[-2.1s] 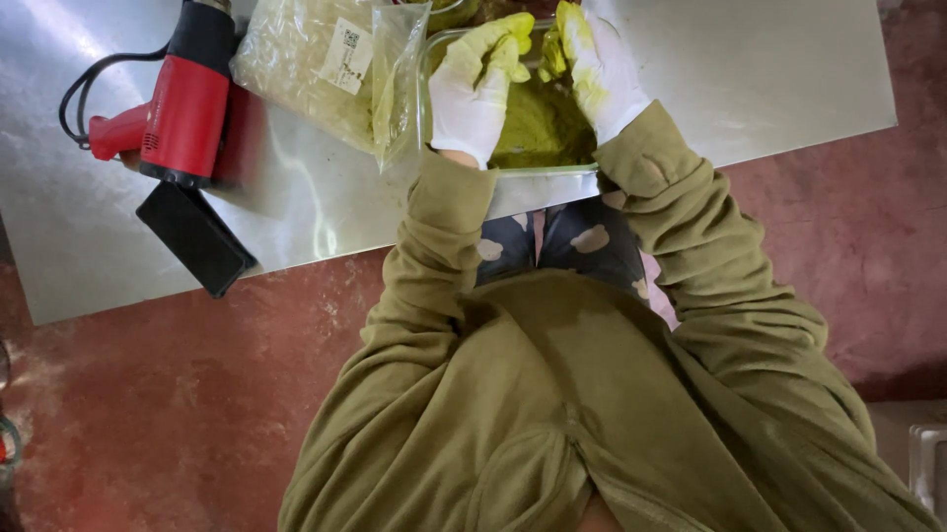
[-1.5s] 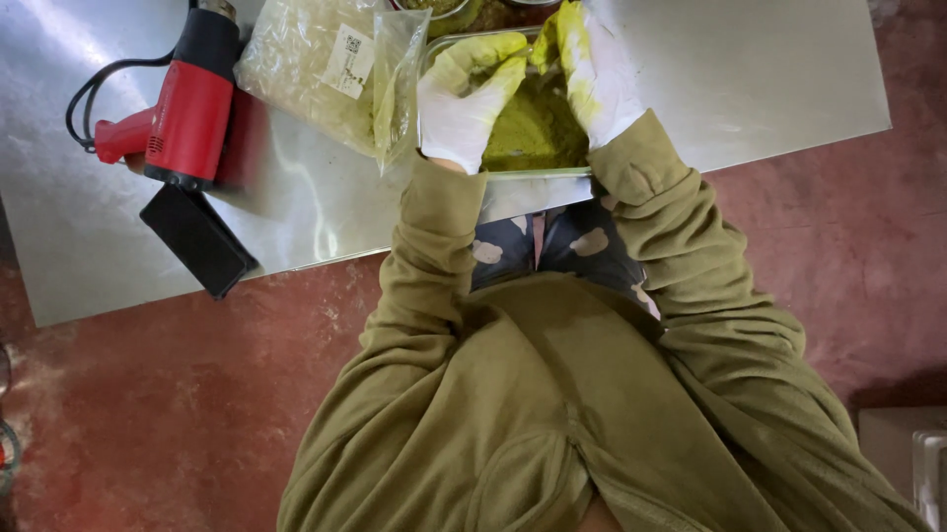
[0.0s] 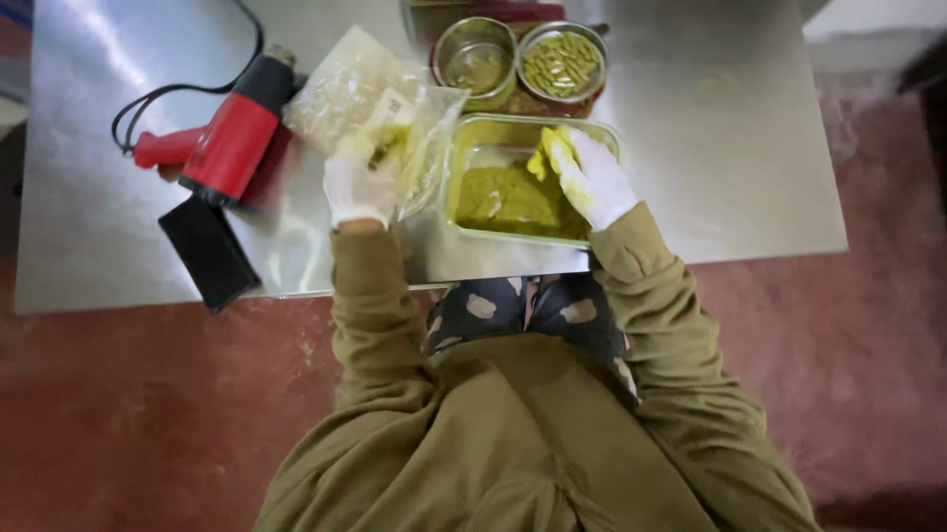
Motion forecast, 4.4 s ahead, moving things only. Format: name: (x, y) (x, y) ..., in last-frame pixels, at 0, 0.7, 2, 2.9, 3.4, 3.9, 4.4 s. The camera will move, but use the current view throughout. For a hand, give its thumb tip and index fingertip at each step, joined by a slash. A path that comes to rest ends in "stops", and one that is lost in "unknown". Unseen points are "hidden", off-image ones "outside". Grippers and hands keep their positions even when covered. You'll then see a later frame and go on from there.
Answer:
left hand: (408, 145)/(401, 136) (437, 148)/(428, 132) (452, 138)/(445, 131) (544, 159)/(544, 144) (539, 148)/(539, 128) (582, 183)/(570, 102) (548, 164)/(474, 86)
right hand: (535, 141)/(536, 139) (539, 137)/(544, 144) (545, 138)/(545, 135) (554, 137)/(556, 153) (542, 144)/(541, 140) (578, 129)/(573, 125) (584, 126)/(575, 129)

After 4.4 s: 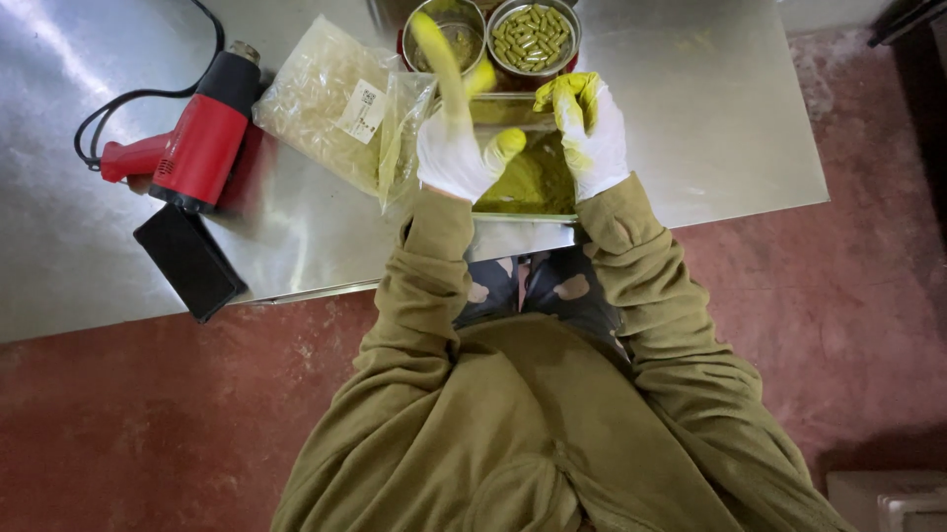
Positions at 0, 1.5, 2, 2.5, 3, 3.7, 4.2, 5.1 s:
left hand: (526, 134)/(441, 57) (539, 123)/(548, 104) (515, 172)/(526, 172) (549, 200)/(544, 194) (546, 164)/(546, 157) (546, 202)/(544, 189) (549, 178)/(555, 165) (519, 136)/(514, 123)
right hand: (560, 93)/(552, 97) (556, 99)/(544, 105) (593, 84)/(572, 81) (597, 86)/(590, 69) (597, 87)/(598, 69) (597, 86)/(600, 68) (595, 88)/(597, 71) (549, 121)/(544, 98)

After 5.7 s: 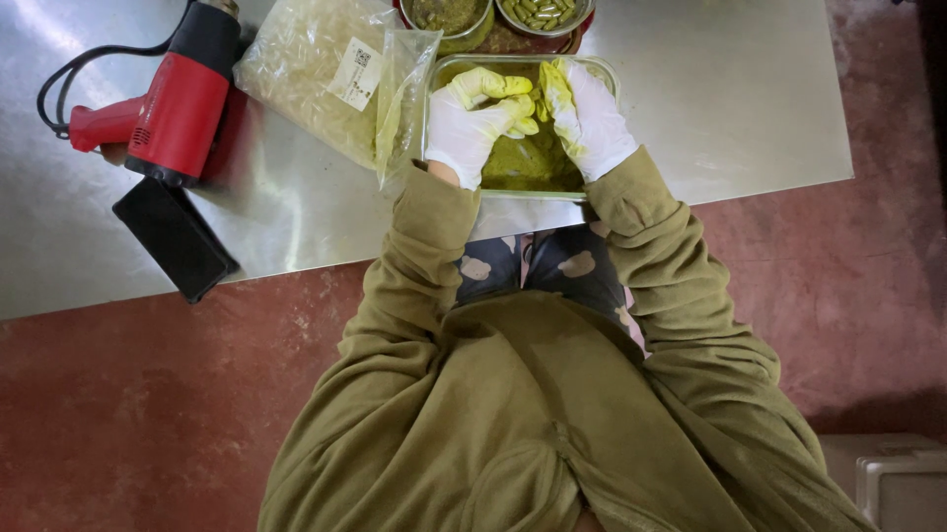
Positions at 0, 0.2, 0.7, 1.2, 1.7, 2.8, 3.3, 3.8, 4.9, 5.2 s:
small capsule: (534, 98) (536, 97) (541, 92) (559, 88) (556, 91) (566, 88) (563, 85) stops
left hand: (531, 102)/(521, 93) (531, 104)/(514, 100) (530, 98)/(512, 99) (548, 100)/(548, 76) (545, 103)/(548, 78) (542, 100)/(553, 74) (541, 98)/(550, 71) (536, 95)/(541, 70) (543, 105)/(552, 72) (546, 103)/(553, 72)
right hand: (552, 89)/(539, 62) (554, 90)/(546, 58) (558, 87)/(546, 72) (565, 68)/(539, 66) stops

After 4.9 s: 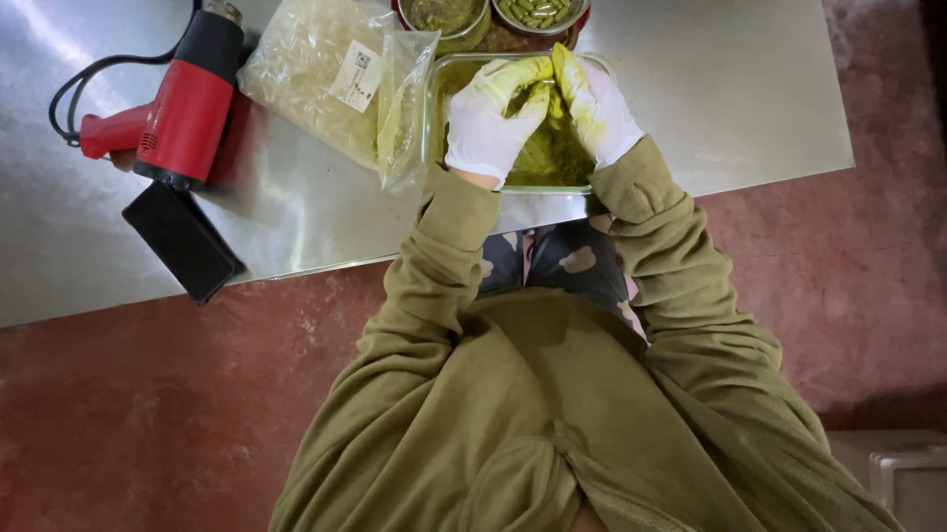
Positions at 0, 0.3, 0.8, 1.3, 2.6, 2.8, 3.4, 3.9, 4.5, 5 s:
left hand: (538, 97)/(546, 64) (541, 95)/(547, 64) (491, 68)/(496, 46) outside outside (445, 40)/(454, 34) (403, 119)/(382, 102) (388, 107)/(384, 111) (407, 126)/(394, 122) (408, 120)/(409, 101)
right hand: (562, 56)/(534, 68) (560, 63)/(536, 64) (541, 73)/(532, 141) (518, 102)/(531, 153) (521, 107)/(532, 138) (509, 110)/(522, 111) (519, 102)/(514, 80) (549, 58)/(529, 63) (506, 116)/(510, 119) (515, 112)/(512, 116)

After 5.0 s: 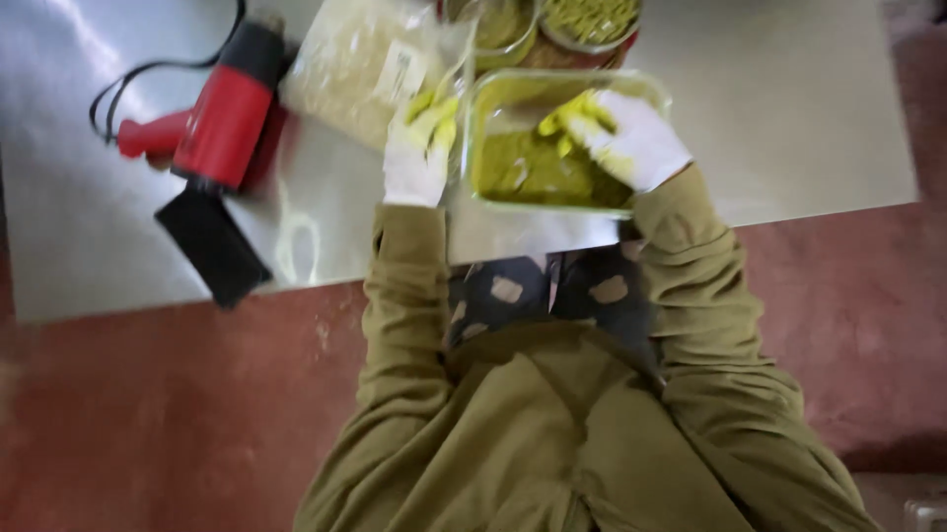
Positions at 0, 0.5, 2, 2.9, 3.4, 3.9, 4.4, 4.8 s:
left hand: (446, 126)/(448, 107) (382, 119)/(398, 101) (556, 113)/(563, 70) (586, 121)/(590, 95) (586, 116)/(589, 91) (582, 111)/(583, 92) (589, 170)/(588, 170) (585, 178)/(589, 171)
right hand: (564, 121)/(557, 126) (570, 109)/(567, 131) (587, 102)/(581, 112) (610, 82)/(605, 125) (606, 82)/(594, 99) (614, 79)/(600, 94) (651, 56)/(631, 55) (652, 57)/(635, 44)

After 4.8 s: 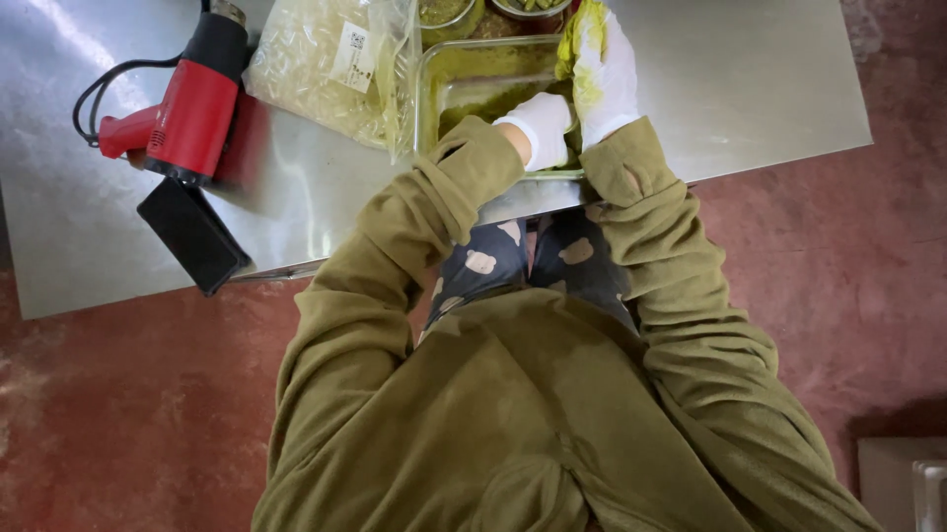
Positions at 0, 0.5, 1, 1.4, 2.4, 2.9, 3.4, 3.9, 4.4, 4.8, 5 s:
left hand: (546, 151)/(548, 142) (557, 146)/(552, 152) (565, 151)/(560, 141) (560, 156)/(562, 151) (561, 136)/(554, 143) (565, 155)/(564, 150) (556, 110)/(552, 107) (558, 146)/(557, 149) (561, 160)/(564, 159) (566, 154)/(555, 152) (560, 148)/(556, 154)
right hand: (590, 21)/(577, 11) (590, 20)/(578, 16) (606, 18)/(585, 30) (605, 17)/(593, 2) (600, 29)/outside (601, 27)/outside (604, 22)/outside (596, 36)/(603, 2) (601, 22)/outside (601, 31)/(609, 6) (601, 25)/(609, 4)

